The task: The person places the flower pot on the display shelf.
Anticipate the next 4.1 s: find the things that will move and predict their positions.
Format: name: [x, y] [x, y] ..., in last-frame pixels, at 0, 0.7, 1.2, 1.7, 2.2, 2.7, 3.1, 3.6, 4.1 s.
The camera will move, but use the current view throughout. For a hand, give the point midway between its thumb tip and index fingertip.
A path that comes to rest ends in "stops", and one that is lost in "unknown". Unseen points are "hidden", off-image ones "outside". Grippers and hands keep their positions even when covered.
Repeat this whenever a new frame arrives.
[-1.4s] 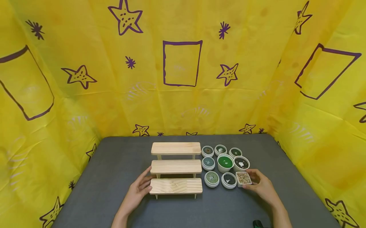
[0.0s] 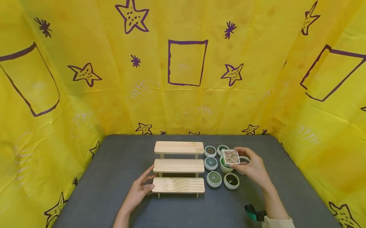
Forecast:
square white pot with pebbles: [231, 158] [199, 144] [177, 143] [166, 139] [163, 139] stops
right hand: [231, 158] [198, 146] [176, 143] [164, 139] [161, 139] [160, 140] [160, 140] [164, 139] [181, 138]

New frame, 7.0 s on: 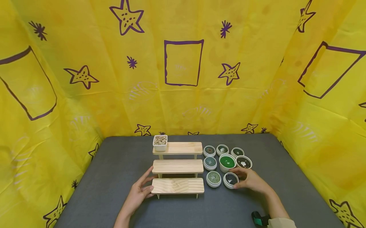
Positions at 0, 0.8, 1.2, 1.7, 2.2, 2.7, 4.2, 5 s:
small round white pot with black filling: [230, 181] [231, 180] [232, 179] [230, 172] [225, 159] [214, 149] [180, 142] [177, 142]
right hand: [230, 180] [229, 181] [230, 180] [229, 173] [223, 160] [213, 150] [177, 141] [174, 141]

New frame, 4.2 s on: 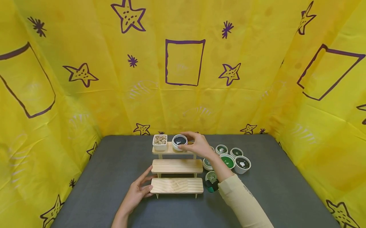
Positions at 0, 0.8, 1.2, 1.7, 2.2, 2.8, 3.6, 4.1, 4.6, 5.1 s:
right hand: [177, 141] [174, 140] [174, 140] [174, 140] [176, 140] [192, 140] [209, 160] [212, 171] [211, 174] [211, 178]

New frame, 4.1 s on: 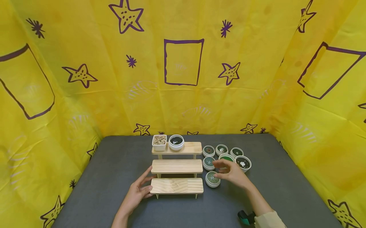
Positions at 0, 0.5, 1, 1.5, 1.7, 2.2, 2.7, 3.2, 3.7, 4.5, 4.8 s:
small round white pot with pale green filling: [213, 179] [213, 179] [213, 179] [212, 180] [212, 180] [212, 179] [214, 168] [214, 151] [205, 144] [194, 142] [194, 142]
right hand: [211, 171] [211, 174] [211, 178] [210, 181] [209, 181] [209, 179] [211, 169] [211, 152] [203, 144] [191, 141] [191, 141]

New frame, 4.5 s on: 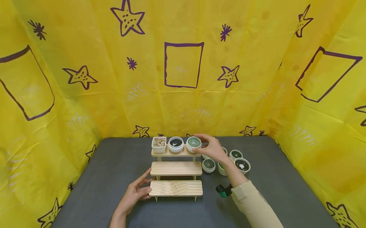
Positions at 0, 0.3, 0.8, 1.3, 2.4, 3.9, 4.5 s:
right hand: [191, 143] [191, 143] [191, 143] [191, 143] [235, 144] [243, 165] [243, 167]

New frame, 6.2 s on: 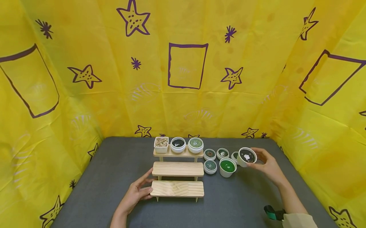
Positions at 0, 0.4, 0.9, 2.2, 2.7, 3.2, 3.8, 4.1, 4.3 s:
large tapered white pot with black filling: [247, 156] [238, 156] [226, 157] [182, 167] [171, 165] [165, 164] stops
right hand: [249, 157] [240, 156] [227, 159] [181, 168] [169, 166] [163, 165] stops

